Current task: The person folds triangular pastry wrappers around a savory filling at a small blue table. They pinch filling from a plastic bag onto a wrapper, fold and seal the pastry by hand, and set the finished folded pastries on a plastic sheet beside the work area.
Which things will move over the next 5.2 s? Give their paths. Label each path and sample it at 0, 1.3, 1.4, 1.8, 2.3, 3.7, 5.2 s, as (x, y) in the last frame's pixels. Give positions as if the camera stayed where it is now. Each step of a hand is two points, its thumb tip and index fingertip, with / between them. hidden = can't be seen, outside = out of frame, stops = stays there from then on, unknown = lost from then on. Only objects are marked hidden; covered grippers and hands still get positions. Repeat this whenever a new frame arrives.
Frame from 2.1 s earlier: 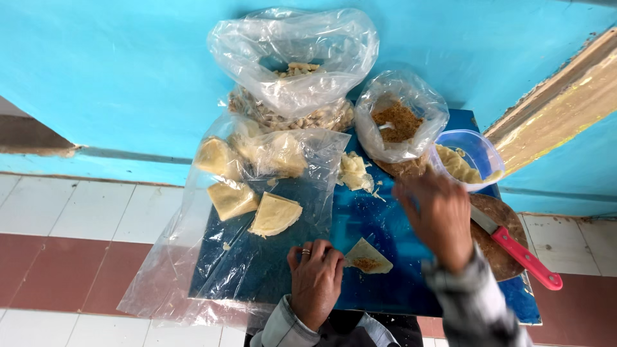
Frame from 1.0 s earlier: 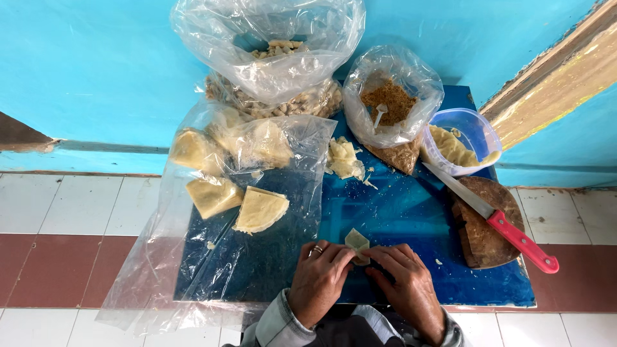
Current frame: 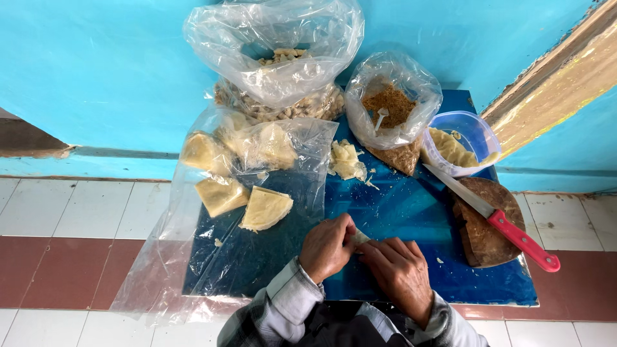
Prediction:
triangular pastry wrapper: (360, 241) (354, 239) (353, 238) (352, 243) (353, 235) (325, 209) hidden
left hand: (353, 241)/(350, 232) (351, 241)/(352, 236) (349, 240)/(350, 236) (350, 250)/(350, 232) (348, 236)/(349, 233) (325, 212)/(325, 218) (234, 230)/(227, 218)
right hand: (364, 260)/(363, 248) (358, 241)/(363, 232) (360, 240)/(359, 235) (360, 243)/(362, 236) (362, 243)/(361, 234) (329, 217)/(322, 199) (253, 227)/(250, 219)

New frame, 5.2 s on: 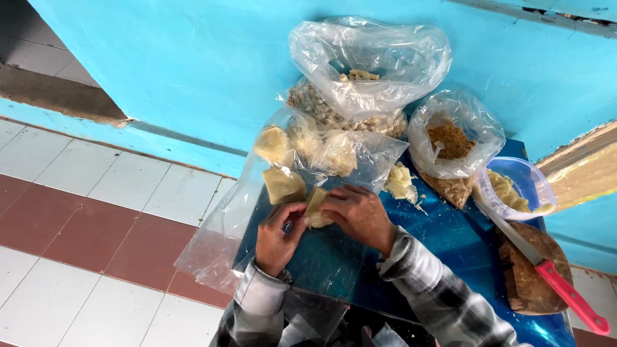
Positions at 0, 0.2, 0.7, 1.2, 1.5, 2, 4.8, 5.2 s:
triangular pastry wrapper: (316, 203) (316, 203) (408, 224) (417, 251) stops
small clear plastic spoon: (438, 150) (438, 150) (438, 150) (438, 150) (438, 150) (438, 150) (441, 135) (458, 172)
left hand: (305, 217)/(302, 204) (307, 217)/(303, 203) (318, 220)/(317, 206) (399, 274)/(402, 263) (396, 269)/(400, 260) (396, 269)/(397, 260) (392, 250)/(395, 244) (394, 265)/(398, 258)
right hand: (324, 217)/(324, 209) (326, 206)/(328, 202) (425, 239)/(418, 230) (501, 212)/(514, 198) (498, 215)/(507, 207) (491, 223)/(485, 199) (449, 127)/(454, 131) (486, 177)/(476, 182)

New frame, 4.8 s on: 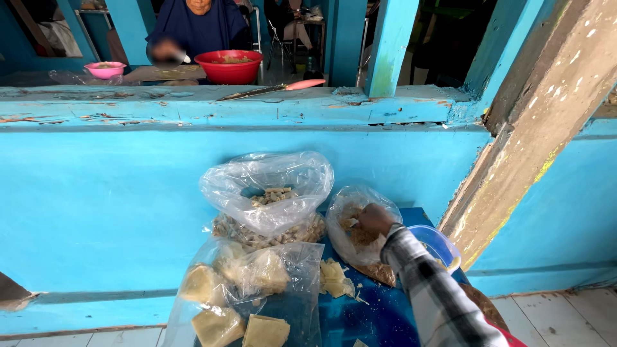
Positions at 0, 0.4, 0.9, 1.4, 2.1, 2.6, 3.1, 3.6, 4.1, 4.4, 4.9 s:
triangular pastry wrapper: (361, 343) (361, 343) outside outside outside outside outside outside (363, 346) outside (362, 344)
small clear plastic spoon: (355, 224) (375, 255) outside outside (371, 227) (352, 233) stops
left hand: outside outside outside/(357, 342) outside outside outside outside outside outside stops
right hand: (353, 219)/(359, 220) (390, 256)/(386, 263) outside outside (383, 237)/(379, 225) outside outside outside outside/(367, 346) outside/(361, 342) outside

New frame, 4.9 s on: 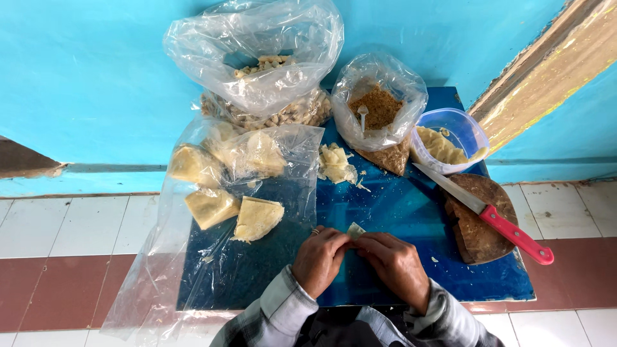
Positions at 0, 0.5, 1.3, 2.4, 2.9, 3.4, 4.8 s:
triangular pastry wrapper: (355, 234) (353, 232) (349, 231) (324, 218) (185, 53) hidden hidden
triangular pastry wrapper: hidden hidden hidden hidden hidden (241, 219) (354, 239)
left hand: (347, 247)/(349, 242) (350, 236)/(343, 237) (348, 237)/(344, 231) (319, 221)/(316, 222) (233, 239)/(228, 230) (240, 244)/(227, 228) (319, 258)/(323, 247)
right hand: (361, 253)/(356, 241) (358, 247)/(359, 238) (354, 237)/(356, 230) (333, 220)/(328, 207) (255, 130)/(223, 119) (251, 240)/(231, 228) (370, 268)/(353, 252)

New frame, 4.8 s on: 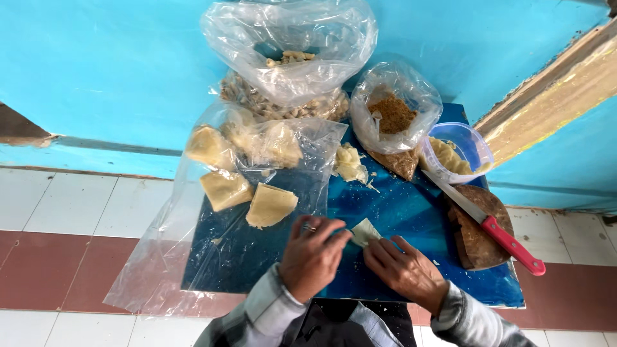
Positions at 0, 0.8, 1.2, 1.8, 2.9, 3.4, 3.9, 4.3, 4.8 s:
small clear plastic spoon: (377, 120) (377, 120) (377, 120) (377, 120) (377, 120) (386, 117) (395, 114) (387, 208) (384, 227)
left hand: (338, 246)/(344, 235) (341, 245)/(344, 240) (343, 249)/(347, 235) (349, 251)/(350, 233) (350, 252)/(352, 234) (346, 250)/(347, 235) (341, 240)/(343, 230) (353, 249)/(351, 225) (367, 248)/(369, 218)
right hand: (383, 262)/(368, 245) (431, 174)/(446, 169) (430, 177)/(438, 162) (403, 227)/(380, 211) (401, 125)/(401, 116) (388, 110)/(392, 114) (411, 110)/(409, 106) (408, 209)/(403, 201) (398, 254)/(391, 239)

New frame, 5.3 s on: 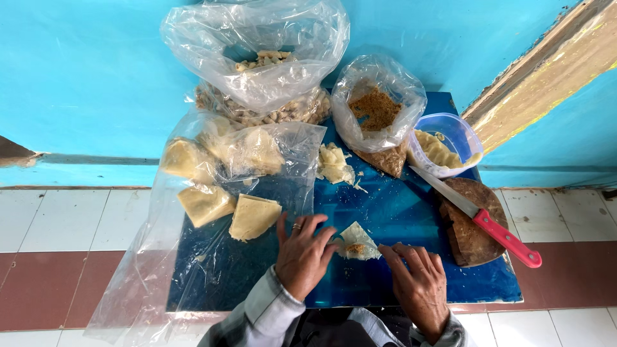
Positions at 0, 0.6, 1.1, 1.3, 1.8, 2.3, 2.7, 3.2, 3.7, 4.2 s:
small clear plastic spoon: (370, 251) (377, 231) (368, 122) (374, 124) stops
left hand: (336, 251)/(334, 234) (331, 240)/(331, 237) (338, 240)/(340, 236) (340, 242)/(342, 238) (341, 248)/(346, 236) (343, 254)/(347, 245) (347, 241)/(348, 239) (345, 230)/(343, 225) (342, 236)/(342, 234) (352, 239)/(351, 235)
right hand: (393, 261)/(384, 244) (400, 238)/(392, 226) (382, 109)/(376, 93) (376, 198)/(384, 198) (367, 253)/(375, 245) (356, 262)/(355, 242) (356, 246)/(359, 239) (358, 255)/(356, 242) (359, 246)/(358, 239) (358, 240)/(363, 235)

